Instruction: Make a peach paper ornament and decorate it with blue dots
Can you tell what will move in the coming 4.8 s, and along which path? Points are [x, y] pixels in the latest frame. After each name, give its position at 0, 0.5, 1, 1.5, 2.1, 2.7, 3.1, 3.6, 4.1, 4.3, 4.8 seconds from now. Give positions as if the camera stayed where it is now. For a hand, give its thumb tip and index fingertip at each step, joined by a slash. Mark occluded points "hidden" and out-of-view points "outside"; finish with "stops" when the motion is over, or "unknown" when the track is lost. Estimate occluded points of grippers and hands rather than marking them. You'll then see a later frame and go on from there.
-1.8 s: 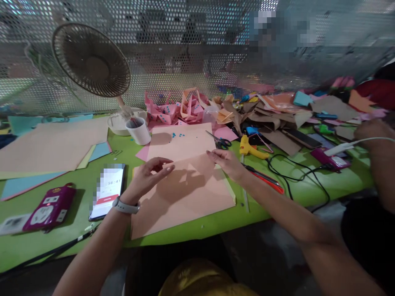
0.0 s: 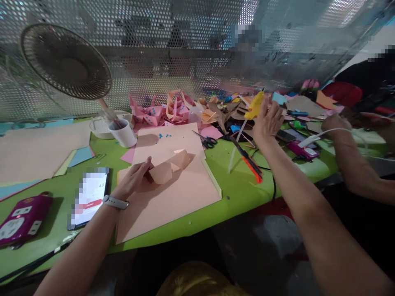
yellow hot glue gun: [255, 106] [226, 129] [180, 167] [178, 175] [176, 176] [176, 176] [177, 180] [180, 175] [179, 176] stops
left hand: [151, 159]/[153, 173] [154, 159]/[154, 174] [153, 159]/[155, 177] [157, 162]/[157, 179] [158, 163]/[158, 179] [158, 163]/[158, 180] [159, 165]/[157, 178] [158, 162]/[159, 176] stops

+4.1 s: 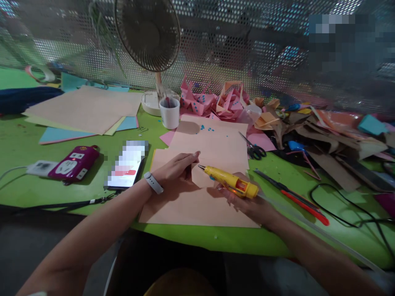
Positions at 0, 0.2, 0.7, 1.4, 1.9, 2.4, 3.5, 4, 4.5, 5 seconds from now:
folded peach paper piece: [215, 167] [215, 168] [215, 168] [215, 169] [209, 173] [212, 169] [211, 173] [211, 172] [219, 159] [218, 159]
left hand: [201, 152]/[198, 166] [202, 152]/[197, 167] [202, 153]/[197, 167] [202, 155]/[196, 171] [200, 153]/[196, 165] [197, 163]/[200, 165] [196, 163]/[200, 166] [196, 164]/[199, 166] [194, 165]/[197, 167] [194, 166]/[196, 168]

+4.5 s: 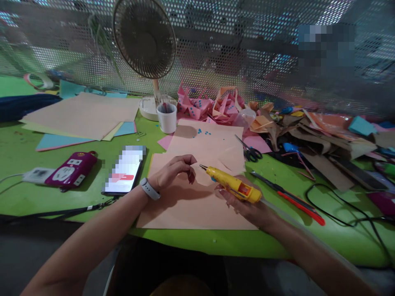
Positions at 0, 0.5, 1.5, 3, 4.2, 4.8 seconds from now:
folded peach paper piece: [216, 162] [215, 162] [210, 161] [211, 169] [215, 173] [214, 174]
yellow hot glue gun: [234, 184] [231, 184] [230, 181] [296, 167] stops
right hand: [220, 192]/[222, 189] [220, 193]/[221, 190] [220, 192]/[220, 191] [288, 174]/[290, 167] [261, 147]/[259, 149] [244, 156]/[247, 154]

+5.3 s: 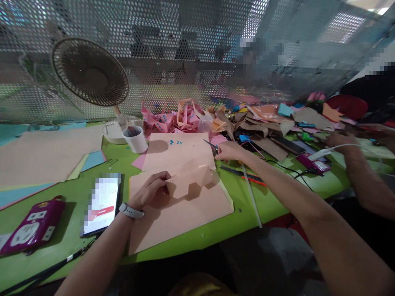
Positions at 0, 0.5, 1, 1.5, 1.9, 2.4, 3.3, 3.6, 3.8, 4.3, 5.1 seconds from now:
folded peach paper piece: [190, 179] [190, 178] [189, 178] [190, 180] [190, 183] [194, 196] stops
metal tweezers: [217, 150] [227, 146] [223, 143] [210, 134] [185, 153] [189, 170] [187, 149] [190, 151] [194, 145] [189, 148] [186, 148]
left hand: [168, 182]/[168, 186] [168, 182]/[168, 186] [168, 182]/[168, 186] [168, 182]/[167, 186] [166, 186]/[166, 188] [170, 194]/[169, 196] [172, 190]/[171, 195] stops
right hand: [219, 158]/[221, 159] [238, 137]/[234, 135] [218, 142]/[220, 147] [195, 133]/[197, 136] [178, 155]/[174, 148] [183, 178]/[176, 165] [179, 151]/[182, 157] [179, 154]/[181, 154] [183, 146]/[184, 148] [178, 149]/[179, 150] [176, 150]/[178, 150]

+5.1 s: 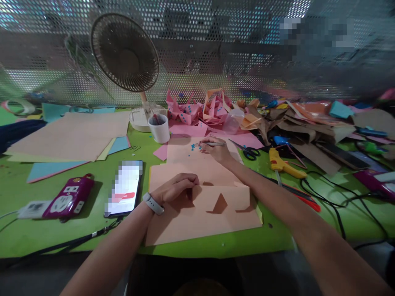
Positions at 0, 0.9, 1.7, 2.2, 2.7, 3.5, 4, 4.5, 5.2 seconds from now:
folded peach paper piece: [221, 196] [221, 196] [216, 191] [207, 192] [206, 194] [210, 189] [209, 189] [210, 189] [209, 195]
metal tweezers: [211, 143] [210, 145] [244, 170] [239, 193] [238, 199] [240, 180] [236, 180] [236, 180] [238, 183]
small blue dot: hidden hidden [207, 168] [202, 183] [201, 186] [203, 182] [202, 182] [204, 183] [203, 188]
right hand: [200, 144]/[201, 144] [199, 146]/[198, 146] [227, 167]/[224, 166] [221, 191]/[215, 190] [220, 196]/[211, 193] [223, 179]/[222, 179] [222, 179]/[220, 179] [221, 179]/[219, 179] [222, 184]/[219, 181]

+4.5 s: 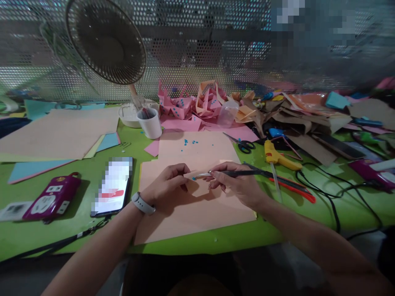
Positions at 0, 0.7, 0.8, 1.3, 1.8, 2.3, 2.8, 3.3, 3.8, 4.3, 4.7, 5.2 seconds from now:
folded peach paper piece: [200, 184] [200, 190] [199, 190] [200, 191] [200, 191] [199, 192] [200, 190] [200, 191] [199, 181] [200, 179] [203, 180] [204, 183]
metal tweezers: [227, 173] [228, 176] [228, 176] [228, 177] [227, 176] [226, 179] [227, 181] [224, 184] [229, 180] [228, 177] stops
left hand: [191, 180]/[189, 181] [190, 184]/[189, 184] [190, 184]/[189, 184] [191, 185]/[190, 185] [191, 186]/[190, 185] [194, 185]/[190, 187] [193, 185]/[188, 186] [198, 184]/[188, 190] [177, 154]/[180, 165] [200, 182]/[185, 183] [197, 180]/[188, 185] [196, 183]/[189, 190]
right hand: [211, 173]/[210, 173] [211, 178]/[210, 175] [211, 178]/[210, 175] [210, 179]/[210, 176] [210, 179]/[210, 177] [209, 182]/[210, 178] [209, 177]/[202, 175] [206, 179]/[200, 181] [211, 173]/[204, 175] stops

